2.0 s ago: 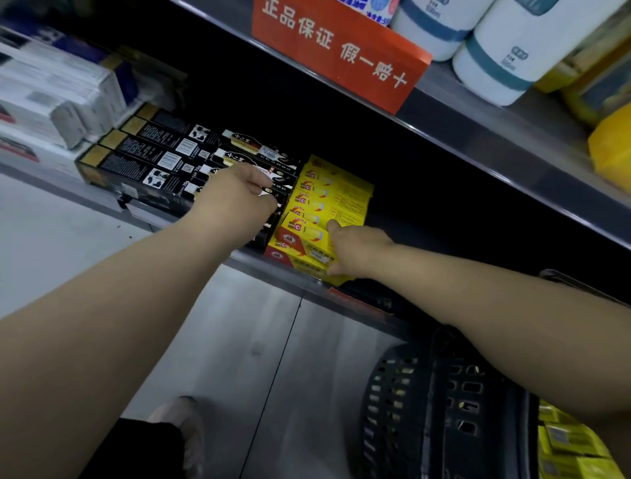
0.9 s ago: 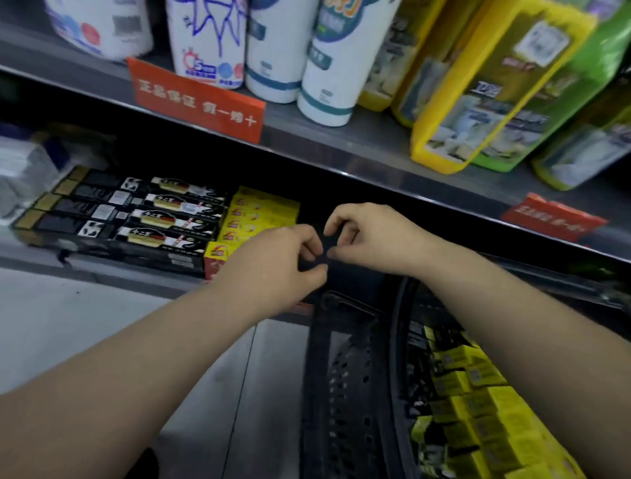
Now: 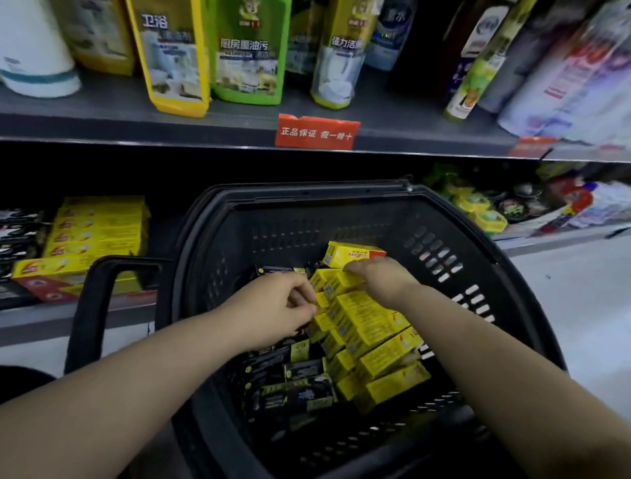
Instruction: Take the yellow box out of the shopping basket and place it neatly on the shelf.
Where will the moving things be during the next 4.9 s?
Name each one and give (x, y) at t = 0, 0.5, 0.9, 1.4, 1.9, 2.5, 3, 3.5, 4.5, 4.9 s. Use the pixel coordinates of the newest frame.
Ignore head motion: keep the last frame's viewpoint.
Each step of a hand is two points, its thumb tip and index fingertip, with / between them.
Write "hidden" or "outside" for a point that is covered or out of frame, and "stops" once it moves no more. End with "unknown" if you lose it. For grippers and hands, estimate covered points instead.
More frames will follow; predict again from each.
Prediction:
yellow box with red end: (340, 283) (291, 315) (278, 302) (266, 301) (267, 297) (269, 301) (268, 285) (207, 272) outside outside
yellow box with red end: hidden hidden (345, 306) (306, 281) (292, 284) (296, 288) (292, 269) (233, 247) outside outside
yellow box with red end: hidden hidden (338, 279) (338, 280) (339, 281) (342, 275) (322, 248) (252, 225) (78, 242) (71, 244)
left hand: (319, 304)/(321, 302) (311, 280)/(319, 299) (291, 269)/(301, 289) (290, 258)/(295, 287) (301, 279)/(300, 283) (305, 282)/(302, 286) (304, 260)/(308, 262) (244, 238)/(240, 230) outside outside
right hand: (360, 281)/(343, 264) (331, 314)/(298, 292) (350, 317)/(344, 289) (331, 302)/(309, 269) (354, 291)/(337, 267) (354, 308)/(326, 283) (319, 288)/(319, 271) (258, 272)/(258, 232) (85, 249)/(96, 229) (107, 278)/(89, 236)

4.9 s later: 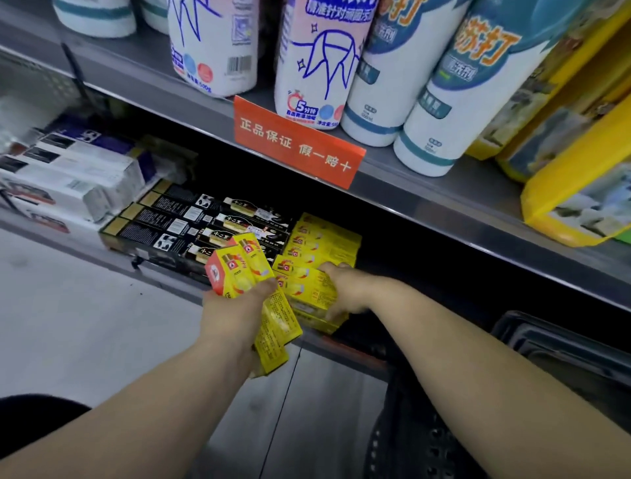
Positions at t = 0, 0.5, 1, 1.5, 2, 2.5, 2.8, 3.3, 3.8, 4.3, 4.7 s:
yellow box with red end: (246, 309) (265, 295) (273, 302) (282, 271) (306, 298) (307, 291) stops
yellow box with red end: (269, 288) (291, 266) (310, 276) stops
yellow box with red end: (308, 271) (312, 265) (315, 259) stops
yellow box with red end: hidden hidden hidden hidden hidden hidden hidden hidden (552, 463) outside outside
left hand: (273, 273)/(249, 278) (279, 253)/(275, 265) (266, 259)/(271, 285) (278, 250)/(287, 275) (314, 313)/(318, 308) (310, 314)/(318, 309) (342, 295)/(345, 290) outside/(621, 463) outside outside outside
right hand: (322, 319)/(317, 264) (287, 293)/(283, 258) (323, 273)/(320, 253) (289, 304)/(285, 266) (337, 264)/(334, 244) (340, 266)/(342, 237) (354, 272)/(352, 250) (587, 414)/(586, 401) (579, 476)/(549, 432) outside outside

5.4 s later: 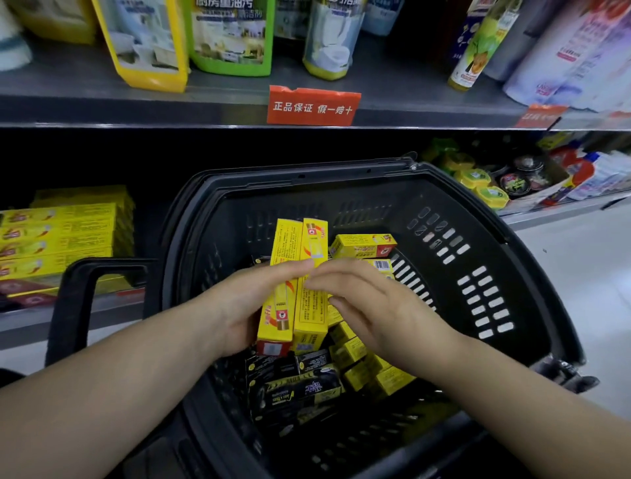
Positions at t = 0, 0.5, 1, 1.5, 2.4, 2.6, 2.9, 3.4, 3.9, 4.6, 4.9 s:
yellow box with red end: (281, 286) (287, 280) (297, 313) (287, 309) (253, 274) (183, 254) outside outside outside outside outside
yellow box with red end: (313, 283) (335, 271) (335, 322) (320, 306) (288, 252) (235, 233) (17, 233) outside outside (64, 233) (61, 165)
yellow box with red end: hidden hidden (378, 336) (382, 346) (313, 236) (263, 208) (121, 214) (40, 172) (66, 200) (59, 206) (59, 206)
left hand: (320, 267)/(327, 274) (315, 254)/(318, 268) (341, 304)/(340, 323) (321, 310)/(323, 306) (291, 251)/(287, 240) (239, 231)/(245, 223) (46, 221)/(70, 236) outside (8, 240)/(4, 252) outside/(18, 238) outside
right hand: (333, 303)/(299, 277) (327, 310)/(330, 263) (350, 313)/(340, 268) (403, 356)/(372, 330) (304, 278)/(304, 229) (246, 272)/(267, 205) (163, 242)/(147, 228) (65, 170)/(76, 151) (96, 202)/(93, 195) (80, 230)/(63, 202) (85, 164)/(94, 148)

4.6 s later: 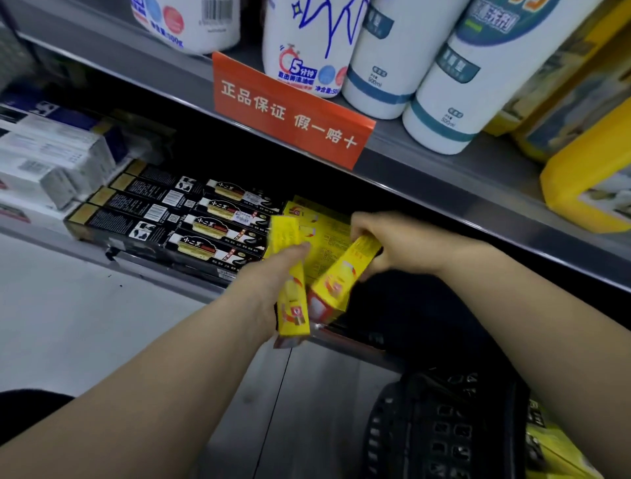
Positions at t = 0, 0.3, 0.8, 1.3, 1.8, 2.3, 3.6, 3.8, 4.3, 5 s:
yellow box with red end: (289, 279) (276, 271) (287, 272) (330, 243) (337, 191) (325, 198) stops
yellow box with red end: (344, 277) (342, 194) (324, 212) stops
left hand: (317, 244)/(312, 264) (285, 230)/(284, 252) (303, 237)/(297, 257) (319, 277)/(283, 224) (333, 314)/(319, 267) (334, 302)/(324, 262) outside outside outside outside
right hand: (353, 277)/(352, 245) (360, 203)/(367, 188) (344, 230)/(339, 196) (344, 251)/(347, 228) (354, 202)/(357, 181) (352, 216)/(347, 188) outside/(543, 451) outside/(561, 457) outside outside

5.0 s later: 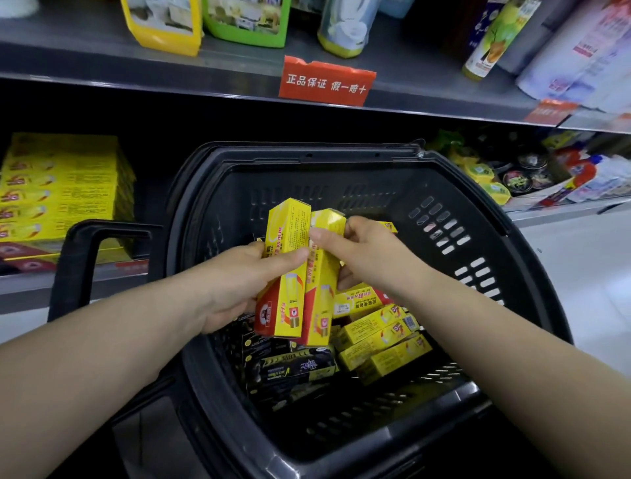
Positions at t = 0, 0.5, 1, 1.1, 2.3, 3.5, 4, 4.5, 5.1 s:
yellow box with red end: (283, 269) (274, 271) (272, 268) (271, 262) outside outside outside outside (3, 225)
yellow box with red end: (321, 277) (305, 275) (303, 271) (302, 263) outside outside outside (38, 148) (56, 193)
yellow box with red end: (357, 299) (351, 301) (350, 274) (345, 267) outside (35, 218) (26, 214) (16, 208) (16, 208)
left hand: (314, 259)/(311, 259) (313, 278)/(308, 264) (308, 274)/(305, 260) (308, 266)/(306, 255) outside outside outside outside outside
right hand: (307, 230)/(328, 248) (356, 310)/(345, 283) (342, 276)/(356, 262) (335, 247)/(354, 244) (47, 133)/(76, 151) (95, 232)/(86, 196) outside (34, 157)/(62, 141) (69, 229)/(56, 174)

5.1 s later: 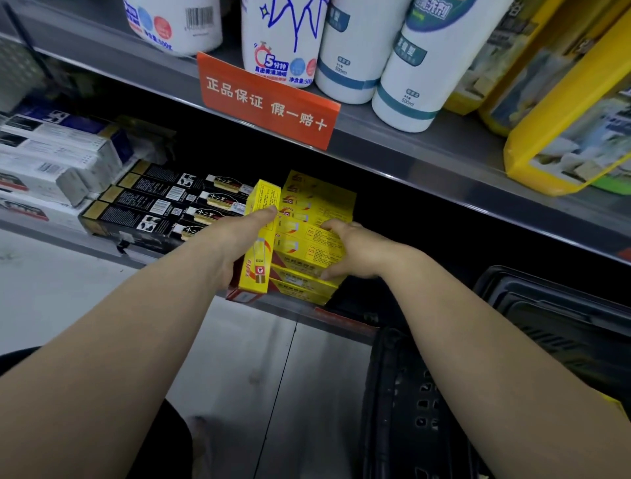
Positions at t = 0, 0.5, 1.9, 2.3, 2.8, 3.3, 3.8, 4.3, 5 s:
yellow box with red end: (256, 240) (279, 244) (310, 215) (296, 205) stops
yellow box with red end: (311, 237) hidden (301, 227) stops
yellow box with red end: hidden hidden hidden hidden (575, 396) (605, 471) (564, 473) (564, 458) (540, 444)
left hand: (279, 202)/(262, 225) (309, 208)/(286, 237) (296, 222)/(271, 186) (448, 283)/(461, 260) (614, 444)/(608, 427) outside/(584, 397) (617, 463)/(581, 446) (617, 443)/(580, 428) outside/(569, 440)
right hand: (316, 278)/(319, 222) (287, 256)/(285, 207) (332, 267)/(364, 222) (455, 306)/(453, 268) (583, 408)/(588, 378) (598, 420)/outside outside outside outside

